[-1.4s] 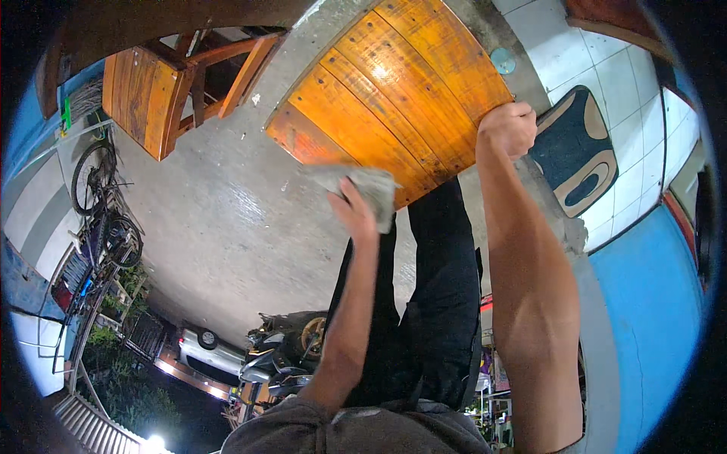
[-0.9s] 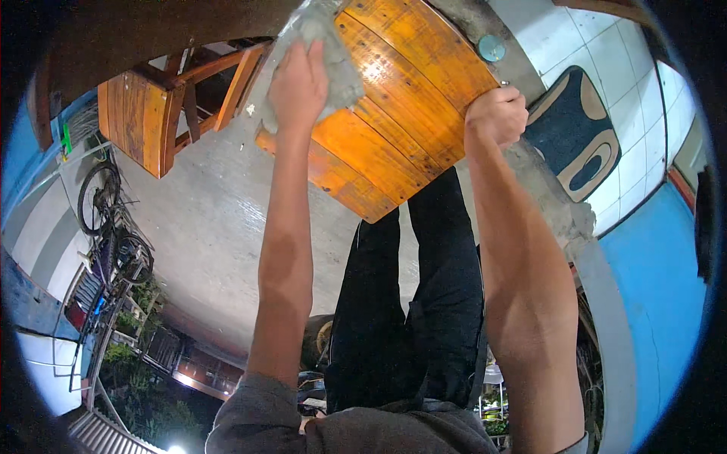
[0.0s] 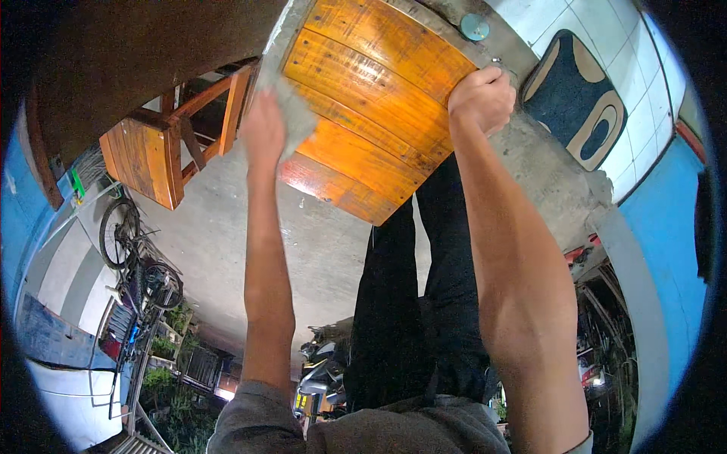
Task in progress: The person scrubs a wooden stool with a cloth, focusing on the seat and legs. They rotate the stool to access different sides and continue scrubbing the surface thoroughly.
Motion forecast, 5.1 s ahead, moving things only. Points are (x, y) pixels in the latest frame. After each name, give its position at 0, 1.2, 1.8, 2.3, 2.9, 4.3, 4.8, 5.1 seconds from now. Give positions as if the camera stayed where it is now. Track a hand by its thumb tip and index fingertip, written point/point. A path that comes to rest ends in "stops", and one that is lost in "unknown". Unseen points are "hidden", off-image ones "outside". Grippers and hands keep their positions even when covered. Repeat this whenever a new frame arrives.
grey cleaning cloth: (284, 113) (353, 206) (261, 152) (355, 201) (328, 13) (427, 138) (427, 52) (365, 19)
left hand: (271, 88)/(273, 96) (345, 205)/(334, 207) (242, 161)/(249, 149) (330, 197)/(324, 196) outside (407, 132)/(421, 120) (303, 141)/(305, 135) (323, 123)/(325, 121)
right hand: (498, 69)/(492, 76) (497, 66)/(491, 74) (492, 63)/(488, 71) (494, 66)/(490, 74) (492, 65)/(485, 74) (462, 150)/(444, 136) (383, 0)/(396, 15) outside

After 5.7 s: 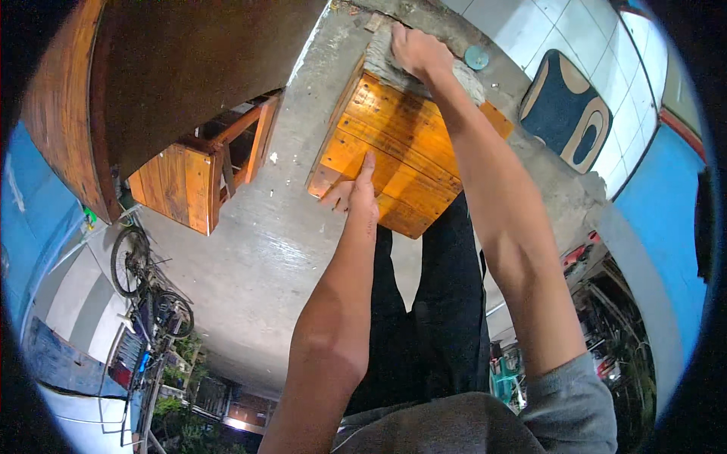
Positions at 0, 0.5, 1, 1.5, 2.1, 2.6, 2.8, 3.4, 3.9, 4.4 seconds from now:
grey cleaning cloth: (418, 68) (468, 110) (477, 127) (404, 41) (486, 112) (386, 54) (475, 107) (444, 169) (400, 228) (443, 173)
left hand: (361, 155)/(344, 157) (358, 157)/(343, 159) (356, 159)/(337, 157) (360, 160)/(337, 161) (357, 157)/(337, 161) (361, 154)/(346, 153) (365, 150)/(350, 151) (351, 144)/(342, 155) (347, 143)/(346, 142) (353, 141)/(344, 146)
right hand: (400, 32)/(406, 37) (462, 75)/(466, 92) (482, 93)/(482, 104) (422, 4)/(415, 21) (485, 89)/(488, 105) (383, 36)/(391, 32) (488, 90)/(485, 93) (464, 167)/(456, 166) (412, 224)/(423, 217) (457, 173)/(467, 165)

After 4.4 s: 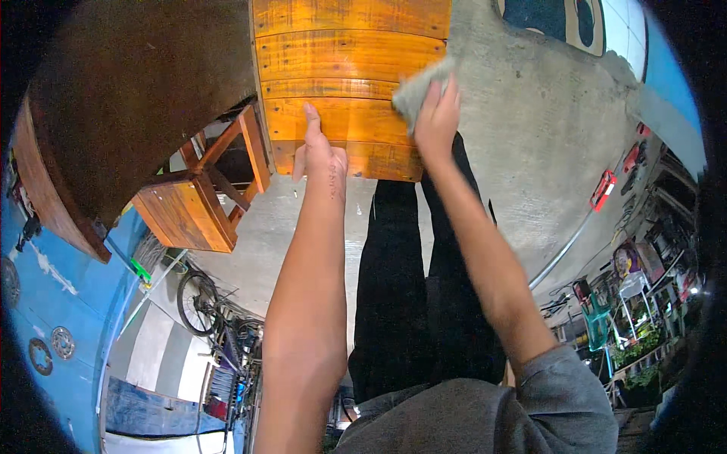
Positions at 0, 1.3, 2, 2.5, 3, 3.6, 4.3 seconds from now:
grey cleaning cloth: (420, 93) (408, 174) (376, 176) (280, 161) (271, 22) (281, 124) (289, 169)
left hand: (304, 104)/(311, 114) (369, 174)/(380, 168) (348, 176)/(360, 178) (258, 154)/(281, 161) outside/(261, 12) (266, 99)/(273, 109) (266, 142)/(276, 158)
right hand: (434, 86)/(447, 74) (382, 5)/outside (385, 11)/outside stops

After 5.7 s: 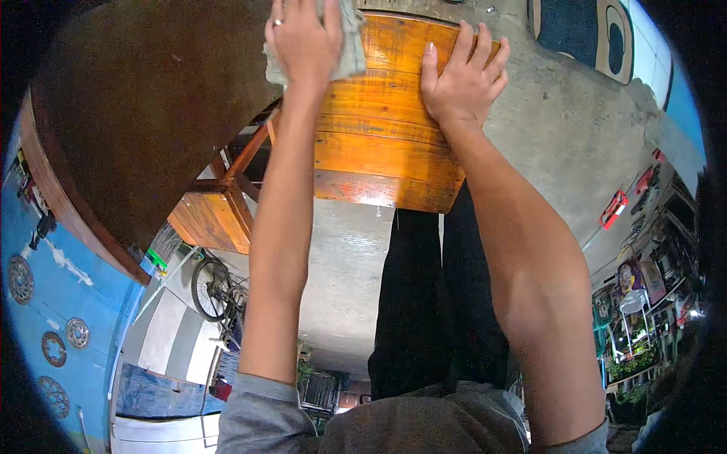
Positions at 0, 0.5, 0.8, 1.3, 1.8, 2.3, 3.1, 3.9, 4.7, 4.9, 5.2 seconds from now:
grey cleaning cloth: (318, 40) (357, 179) (340, 48) (341, 189) (337, 71) (326, 177) (354, 157) (361, 68) (424, 108) (407, 180) (459, 56)
left hand: (336, 13)/outside (384, 190)/(373, 163) (380, 39)/(361, 5) (333, 187)/(305, 181) (354, 41)/(305, 29) (310, 161)/(309, 160) (390, 163)/(381, 140) (406, 55)/(384, 30) (354, 104)/(306, 101) (366, 114)/(310, 105) (368, 115)/(313, 104)

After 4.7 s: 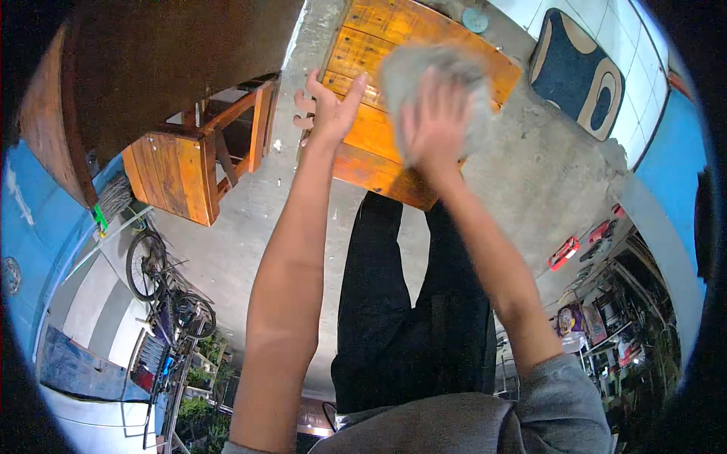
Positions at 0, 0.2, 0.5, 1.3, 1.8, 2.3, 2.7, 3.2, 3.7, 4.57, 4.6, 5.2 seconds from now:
grey cleaning cloth: (436, 102) (396, 170) (483, 66) (458, 48) (489, 72) (426, 181) (427, 130) (476, 96) (448, 141) (459, 59) (453, 60) (420, 47)
left hand: (367, 83)/(314, 71) (375, 96)/(318, 75) (383, 93)/(325, 72) (368, 98)/(313, 79) (383, 90)/(317, 72) (365, 88)/(303, 78) (368, 87)/(299, 76) (371, 88)/(308, 73) (381, 95)/(310, 77) (391, 89)/(319, 71) (390, 89)/(320, 71) (365, 87)/(310, 73)
right hand: (408, 108)/(426, 78) (382, 192)/(371, 168) (458, 65)/(485, 40) (418, 11)/(429, 28) (487, 52)/(499, 53) (426, 169)/(458, 168) (405, 137)/(423, 111) (450, 70)/(487, 55) (458, 117)/(468, 111) (469, 13)/outside (451, 26)/(483, 7) (411, 33)/(439, 8)

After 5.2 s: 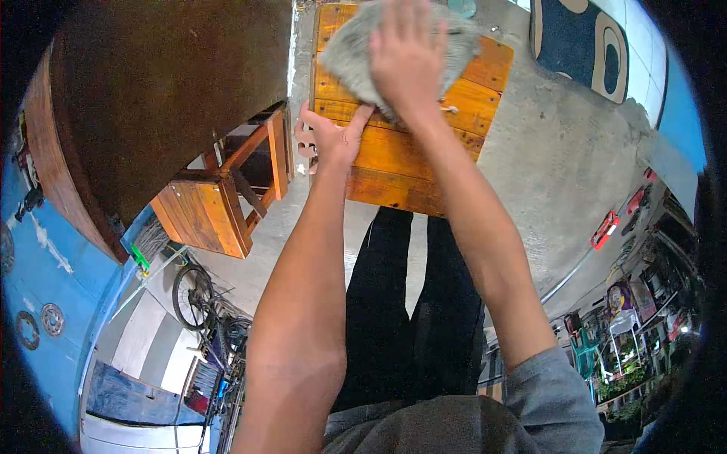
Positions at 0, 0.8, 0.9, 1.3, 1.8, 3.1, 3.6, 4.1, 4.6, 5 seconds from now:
grey cleaning cloth: (398, 54) (414, 114) (452, 118) (368, 99) (405, 99) (365, 174) (337, 155) (354, 31) (496, 97) (442, 182)
left hand: (360, 106)/(307, 103) (309, 98)/(305, 104) (318, 94)/(307, 106) (306, 102)/(308, 109) (319, 92)/(313, 98) (303, 190)/(319, 171) (315, 198)/(339, 176) (327, 186)/(334, 173) (331, 194)/(355, 184) (337, 195)/(365, 185)
right hand: (385, 42)/(403, 9) (385, 110)/(389, 75) (434, 101)/(449, 69) (340, 112)/(324, 85) (383, 105)/(382, 69) (357, 184)/(342, 160) (318, 167)/(317, 151) (344, 6)/outside (500, 95)/(519, 83) (433, 200)/(452, 174)

